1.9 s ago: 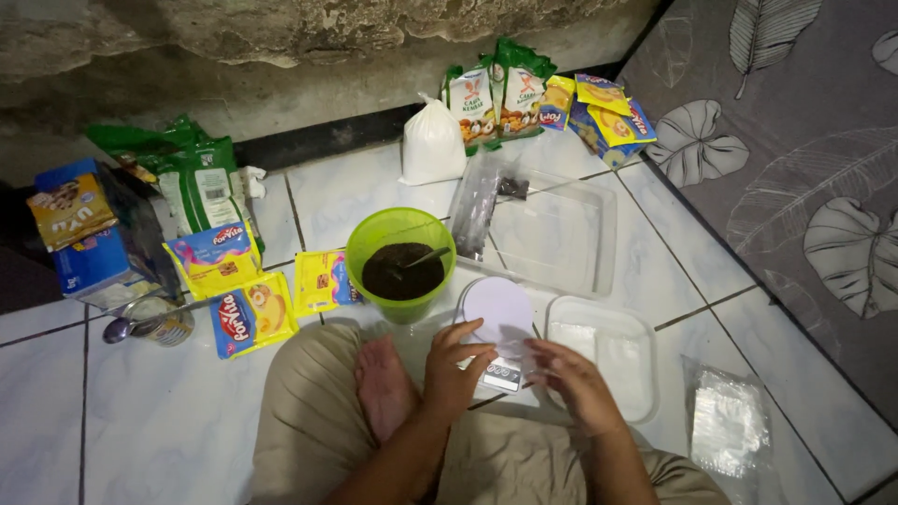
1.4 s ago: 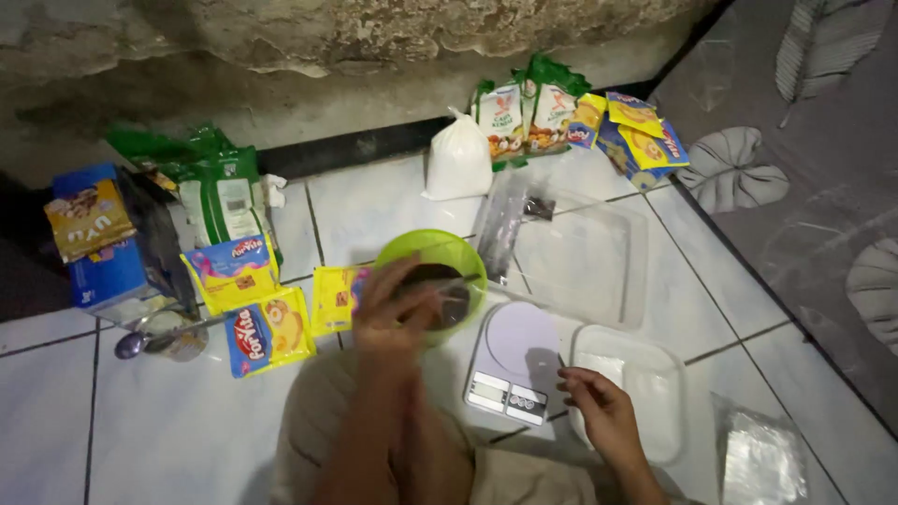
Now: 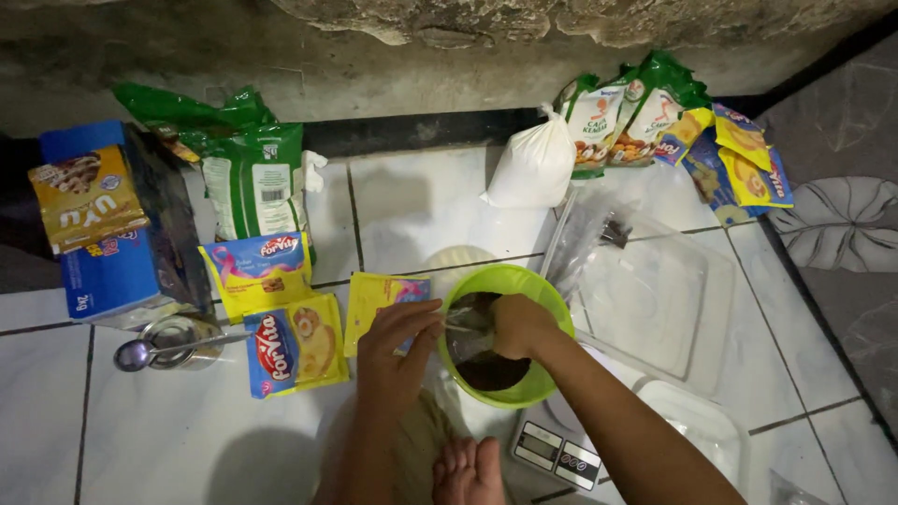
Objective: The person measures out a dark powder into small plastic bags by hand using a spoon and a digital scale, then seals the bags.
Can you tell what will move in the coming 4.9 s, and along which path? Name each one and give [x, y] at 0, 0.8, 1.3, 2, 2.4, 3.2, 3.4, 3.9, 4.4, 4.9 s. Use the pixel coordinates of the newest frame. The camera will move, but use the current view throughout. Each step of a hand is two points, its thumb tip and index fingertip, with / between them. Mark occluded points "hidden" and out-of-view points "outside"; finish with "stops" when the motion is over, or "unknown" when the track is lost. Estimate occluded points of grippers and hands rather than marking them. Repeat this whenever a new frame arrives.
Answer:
small clear plastic bag: [466, 325] [476, 345] [490, 344] [499, 342] [492, 341] [479, 342] [478, 343] [486, 345] [478, 339] [491, 344]
metal spoon: [474, 331] [531, 335] [559, 342] [520, 335] [598, 299] [565, 320] [558, 325] [542, 335] [537, 337] [546, 333]
left hand: [438, 325]/[443, 319] [443, 328]/[451, 321] [468, 329]/[473, 321] [485, 332]/[489, 321] [469, 327]/[474, 319] [463, 324]/[466, 316] [460, 326]/[464, 316] [475, 330]/[476, 324] [447, 321]/[456, 317] [467, 327]/[470, 333]
right hand: [504, 343]/[502, 332] [550, 338]/[543, 329] [575, 344]/[566, 337] [566, 350]/[555, 355] [629, 324]/[629, 332] [495, 344]/[497, 346] [491, 342]/[497, 342] [555, 340]/[557, 334] [550, 342]/[549, 333] [562, 343]/[559, 336]

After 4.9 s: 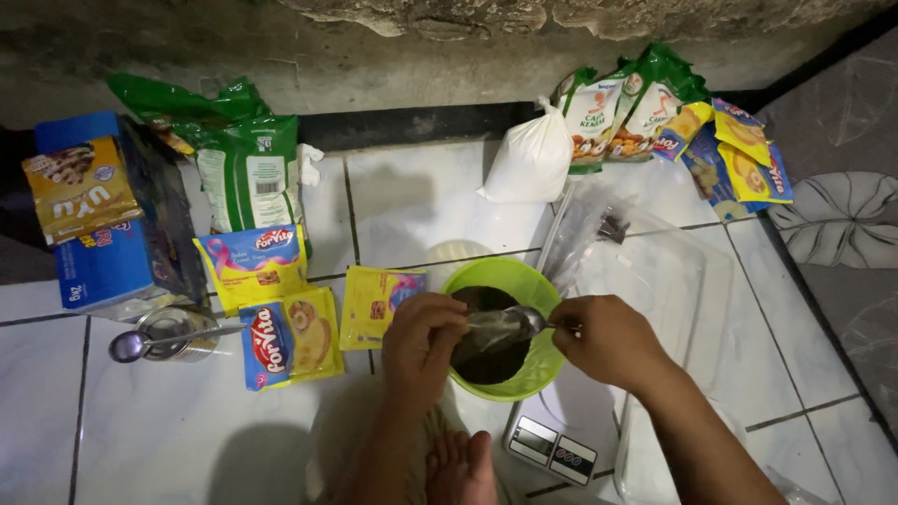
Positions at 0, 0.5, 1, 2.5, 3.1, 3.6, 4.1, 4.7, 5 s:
small clear plastic bag: [485, 334] [488, 333] [489, 336] [466, 330] [475, 330] [471, 330] [469, 328] [463, 329] [498, 354]
metal spoon: [540, 323] [560, 321] [530, 319] [488, 359] [568, 311] [523, 317] [529, 295] [491, 330] [493, 329]
left hand: [461, 316]/[464, 322] [467, 318]/[469, 322] [475, 320]/[473, 319] [450, 313]/[449, 314] [456, 316]/[456, 316] [457, 317]/[456, 318] [439, 311]/[441, 314] [432, 312]/[436, 312] [482, 347]/[484, 349]
right hand: [558, 333]/[555, 327] [583, 330]/[576, 321] [539, 321]/[550, 322] [496, 347]/[516, 350] [593, 315]/[577, 317] [548, 320]/[536, 317] [580, 323]/[567, 322] [513, 323]/[510, 318] [508, 364]/[513, 317]

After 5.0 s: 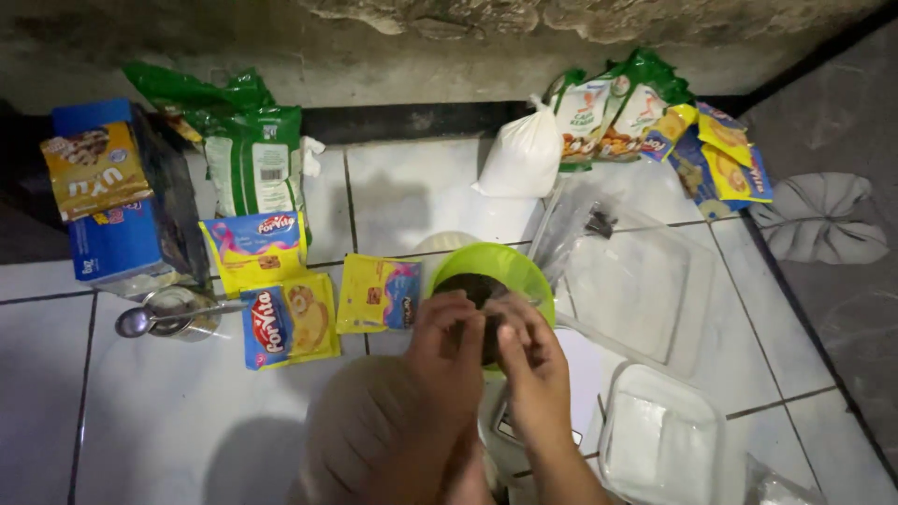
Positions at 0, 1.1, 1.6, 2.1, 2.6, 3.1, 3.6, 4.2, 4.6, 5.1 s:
small clear plastic bag: [490, 325] [602, 458] [595, 468] [591, 458] [582, 469] [579, 468] [579, 461] [569, 387] stops
left hand: [475, 317]/[477, 320] [568, 439]/[567, 439] [570, 439]/[567, 434] [572, 442]/[567, 432] [565, 433]/[563, 427] [569, 442]/[560, 426] [572, 439]/[559, 429] outside [474, 427]/[474, 413] [475, 423]/[473, 408]
right hand: [499, 334]/[505, 294] [656, 455]/[634, 444] [636, 464]/[621, 452] [623, 456]/[614, 445] [617, 461]/[608, 444] [615, 448]/[613, 435] [614, 445]/[612, 434] [598, 392]/[593, 390] [607, 404]/[609, 388] [601, 402]/[610, 394]

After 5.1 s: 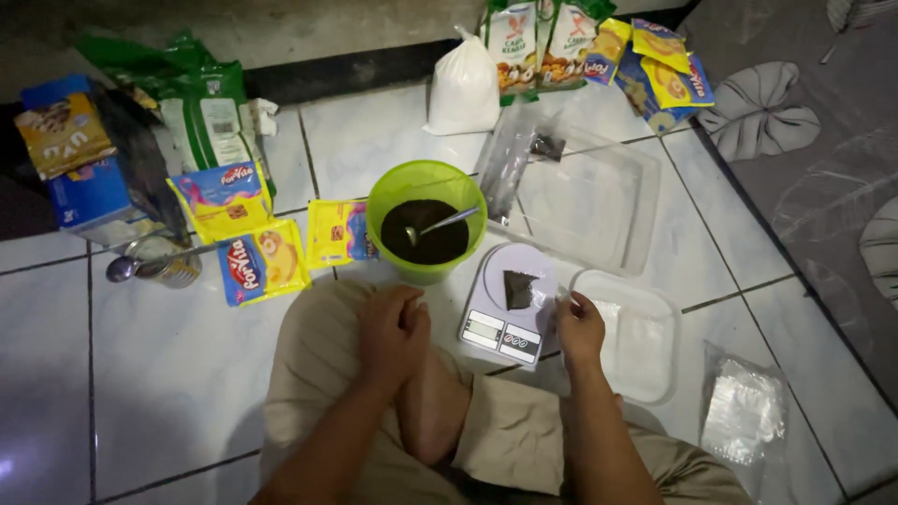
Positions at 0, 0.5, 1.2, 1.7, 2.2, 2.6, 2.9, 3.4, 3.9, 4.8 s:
small clear plastic bag: [526, 290] [526, 292] [527, 291] [527, 291] [526, 282] [470, 238] [425, 199] [406, 198] [394, 196] [394, 205]
left hand: [423, 306]/[421, 294] [423, 305]/[423, 295] [424, 303]/[424, 294] [424, 303]/[424, 295] [437, 313]/[434, 300] [436, 224]/[473, 224] [389, 183]/[417, 187] [368, 186]/[401, 188] [355, 190]/[396, 187] [340, 195]/[373, 192]
right hand: [558, 299]/[569, 295] [560, 304]/[571, 297] [564, 304]/[574, 297] [562, 301]/[572, 293] [545, 281]/[546, 277] [506, 217]/[504, 214] [461, 199]/[464, 174] [438, 201]/[442, 172] [417, 218]/[417, 184] [437, 227]/[439, 225]

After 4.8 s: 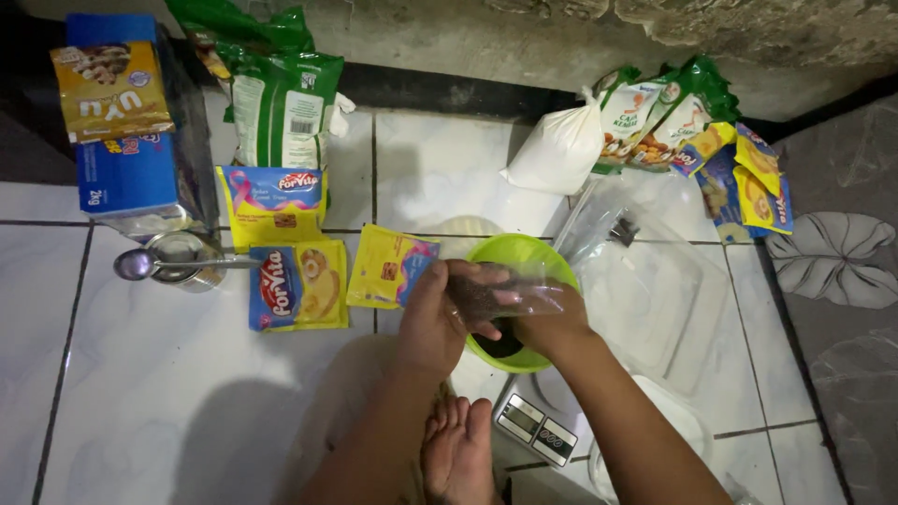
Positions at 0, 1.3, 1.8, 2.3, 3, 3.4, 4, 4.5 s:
small clear plastic bag: [500, 295] [504, 300] [478, 287] [475, 286] [479, 292] [486, 294] [479, 294] [623, 423]
metal spoon: hidden [603, 297] [619, 269] [499, 323] [603, 303] [592, 273] [511, 305] [515, 304]
left hand: [439, 265]/[476, 269] [455, 273]/[488, 276] [426, 259]/[460, 262] [417, 253]/[454, 256] [426, 259]/[462, 264] [438, 264]/[472, 270] [425, 264]/[460, 264] [563, 374]/[608, 381]
right hand: [513, 306]/[509, 298] [641, 319]/[624, 300] [645, 292]/[634, 278] [518, 321]/[533, 327] [628, 324]/[622, 307] [638, 298]/[625, 282] [548, 325]/[539, 318] [689, 427]/[675, 409]

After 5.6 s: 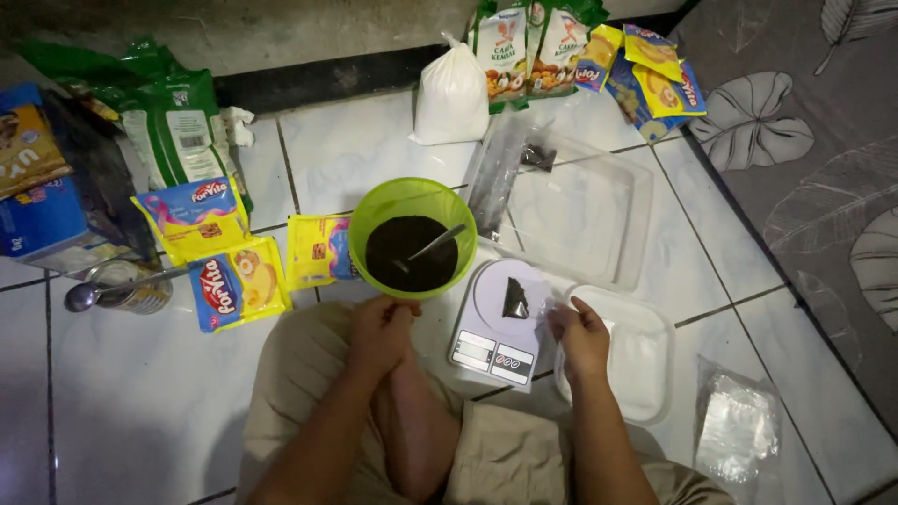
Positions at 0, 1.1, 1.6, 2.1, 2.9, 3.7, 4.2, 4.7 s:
small clear plastic bag: [525, 300] [526, 299] [526, 301] [525, 300] [452, 237] [385, 231] [399, 234] [392, 238]
left hand: [407, 308]/[417, 307] [405, 306]/[418, 306] [404, 306]/[418, 304] [405, 307]/[419, 305] [418, 233]/[438, 232] [357, 218]/[375, 220] [352, 226]/[365, 227] [354, 222]/[371, 222]
right hand: [562, 308]/[570, 299] [564, 308]/[578, 301] [562, 308]/[576, 302] [559, 310]/[574, 303] [485, 224]/[487, 208] [433, 243]/[420, 213] [444, 233]/[436, 213] [421, 239]/[427, 193]

